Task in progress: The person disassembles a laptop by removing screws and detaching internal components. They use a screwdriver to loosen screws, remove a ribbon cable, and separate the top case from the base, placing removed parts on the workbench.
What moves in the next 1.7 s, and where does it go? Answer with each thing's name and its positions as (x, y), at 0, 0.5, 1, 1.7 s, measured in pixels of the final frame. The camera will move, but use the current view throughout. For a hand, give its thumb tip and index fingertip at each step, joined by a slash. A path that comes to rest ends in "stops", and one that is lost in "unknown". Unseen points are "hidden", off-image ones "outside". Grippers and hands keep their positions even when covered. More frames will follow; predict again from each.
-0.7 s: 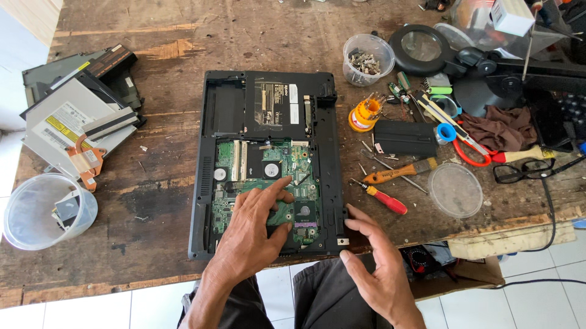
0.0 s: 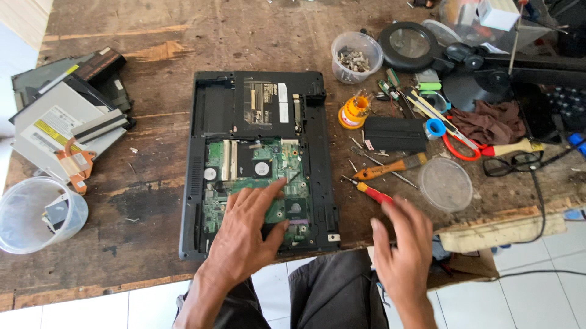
red and yellow screwdriver: (372, 192) (376, 203) (380, 234) (358, 244)
left hand: (286, 225)/(284, 179) (316, 247)/(334, 239) (331, 251)/(320, 234) (327, 253)/(321, 229)
right hand: (376, 221)/(384, 204) (380, 216)/(383, 201) (380, 237)/(380, 220) (352, 246)/(349, 234)

